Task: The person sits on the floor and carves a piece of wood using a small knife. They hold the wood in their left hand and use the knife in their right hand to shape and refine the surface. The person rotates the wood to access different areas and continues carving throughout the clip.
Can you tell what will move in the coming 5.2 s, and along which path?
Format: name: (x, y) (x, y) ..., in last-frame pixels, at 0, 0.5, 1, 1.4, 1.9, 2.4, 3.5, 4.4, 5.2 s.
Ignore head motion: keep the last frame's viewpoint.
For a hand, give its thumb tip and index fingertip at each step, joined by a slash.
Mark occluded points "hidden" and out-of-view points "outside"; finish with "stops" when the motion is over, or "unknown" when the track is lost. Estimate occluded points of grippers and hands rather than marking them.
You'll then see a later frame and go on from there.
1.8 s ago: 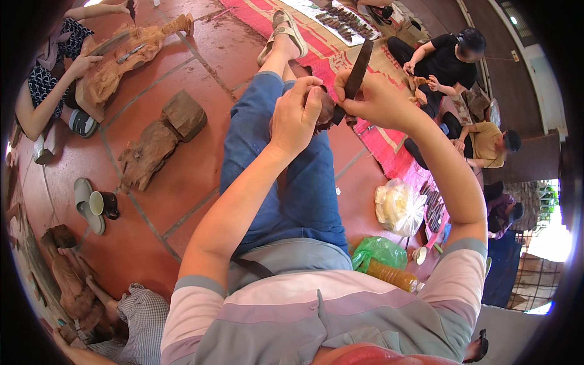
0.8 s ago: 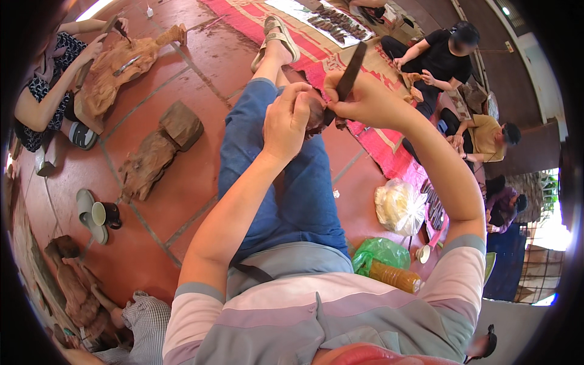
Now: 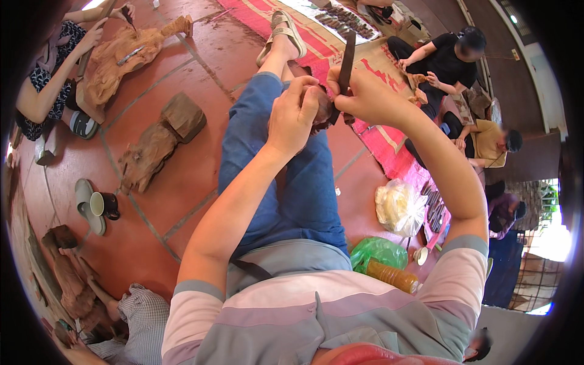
flat metal carving knife: (345, 77) (349, 79) (358, 70) (351, 80) (424, 69) (355, 184) (342, 196) (342, 189) (353, 182)
dark reddish carved wooden statue: (320, 111) (320, 112) (323, 111) (321, 111) (315, 119) (294, 122) (294, 122) (294, 122) (279, 98)
left hand: (314, 88)/(315, 87) (314, 90)/(314, 88) (316, 90)/(315, 88) (315, 89)/(316, 88) (306, 102)/(304, 90) (257, 165)/(259, 157) (265, 141)/(280, 147) (260, 152)/(244, 131) (274, 84)/(250, 71)
right hand: (339, 100)/(343, 94) (340, 105)/(344, 101) (346, 96)/(350, 93) (343, 103)/(349, 100) (406, 70)/(401, 63) (350, 177)/(343, 175) (334, 193)/(331, 184) (335, 186)/(336, 183) (355, 178)/(348, 170)

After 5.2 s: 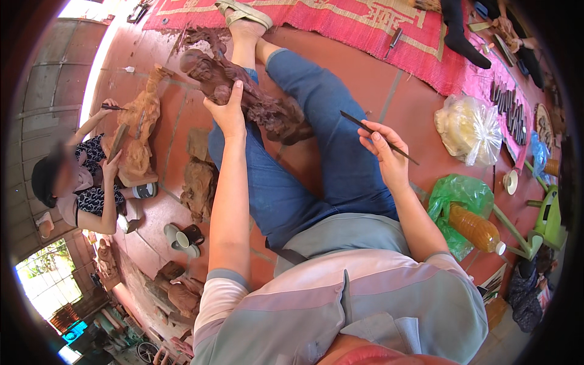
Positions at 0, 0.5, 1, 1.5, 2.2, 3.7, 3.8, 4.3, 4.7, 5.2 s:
flat metal carving knife: (379, 137) (386, 134) (384, 135) (414, 132) (393, 130) (321, 119) (317, 129) (312, 130) (305, 123) (295, 131)
dark reddish carved wooden statue: (248, 95) (249, 87) (225, 80) (194, 82) (300, 143) (297, 140) (297, 142) (296, 142) (296, 144) (293, 146)
left hand: (239, 82)/(216, 84) (244, 88)/(211, 88) (219, 88)/(168, 74) (163, 83)/(135, 67) (275, 81)/(279, 85) (272, 139)/(266, 133) (272, 144)/(265, 137) (303, 191)/(281, 169) (302, 190)/(286, 171) (302, 190)/(286, 170)
right hand: (377, 133)/(368, 123) (386, 130)/(374, 121) (372, 133)/(369, 121) (420, 131)/(401, 118) (367, 141)/(368, 132) (315, 152)/(313, 147) (316, 158)/(314, 151) (313, 158)/(310, 152) (311, 154)/(308, 148) (309, 154)/(305, 151)

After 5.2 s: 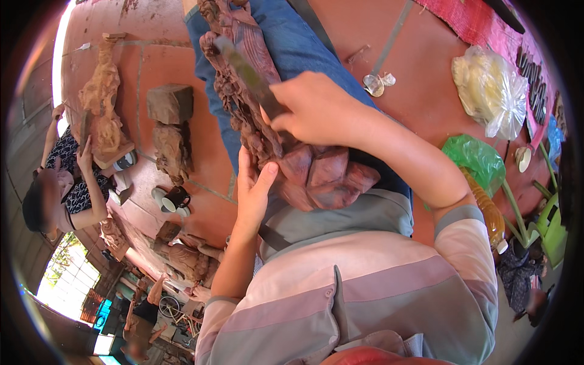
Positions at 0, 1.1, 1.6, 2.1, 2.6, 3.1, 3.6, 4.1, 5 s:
flat metal carving knife: (255, 86) (310, 93) (298, 72) (285, 66) (288, 67) (311, 75) (323, 68) (319, 66) (290, 62)
dark reddish carved wooden statue: (255, 108) (252, 91) (259, 93) stops
right hand: (279, 116)/(274, 111) (294, 122)/(292, 113) (288, 119)/(288, 110) (286, 112)/(284, 103) (285, 110)/(285, 101) (296, 112)/(294, 104) (301, 112)/(301, 107) (299, 110)/(299, 103) (288, 110)/(286, 101)

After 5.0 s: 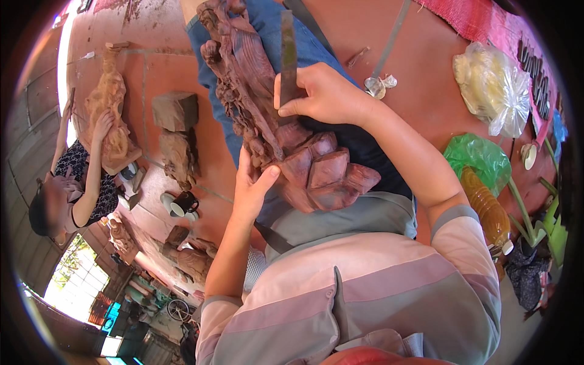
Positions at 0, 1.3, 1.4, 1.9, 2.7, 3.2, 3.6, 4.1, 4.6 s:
flat metal carving knife: (288, 69) (328, 83) (311, 74) (379, 83) (378, 113) (359, 133) (313, 124) (353, 131) (341, 127)
left hand: (278, 167)/(256, 132) (279, 166)/(256, 132) (277, 165)/(255, 131) (262, 152)/(258, 135) (263, 137)/(275, 136) (258, 141)/(270, 140) (248, 144)/(258, 139) (311, 179)/(307, 162) (295, 168)/(285, 147)
right hand: (288, 116)/(286, 108) (304, 115)/(306, 107) (300, 111)/(304, 103) (336, 85)/(341, 81) (358, 115)/(358, 98) (328, 136)/(331, 124) (286, 128)/(289, 121) (325, 166)/(326, 156) (312, 130)/(316, 117)

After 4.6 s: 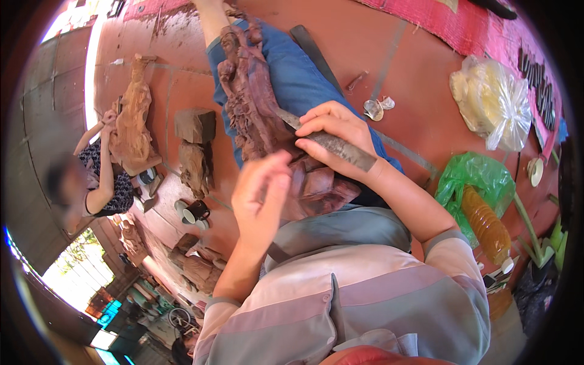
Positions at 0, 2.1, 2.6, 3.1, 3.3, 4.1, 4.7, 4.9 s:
flat metal carving knife: (327, 141) (315, 130) (311, 126) (312, 126) (322, 144) (310, 125) (311, 126) (329, 144)
left hand: (284, 175)/(277, 157) (278, 160)/(247, 141) (278, 160)/(246, 140) unknown
right hand: (302, 144)/(304, 133) (297, 124)/(296, 122) (293, 122)/(294, 120) (297, 125)/(298, 123) (307, 136)/(307, 136) (293, 123)/(294, 121) (296, 123)/(298, 121) (314, 140)/(315, 139)

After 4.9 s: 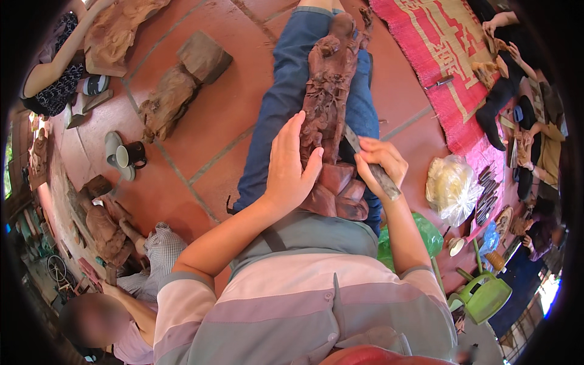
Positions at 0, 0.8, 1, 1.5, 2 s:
flat metal carving knife: (372, 164) (369, 146) (373, 168) (395, 160) (408, 154)
left hand: (315, 151)/(300, 114) (314, 150)/(300, 113) (316, 150)/(301, 114) (184, 149)/(170, 151) (141, 153)/(146, 156)
right hand: (358, 153)/(364, 154) (354, 138)/(361, 138) (362, 160)/(368, 161) (384, 154)/(389, 156) (399, 148)/(403, 150)

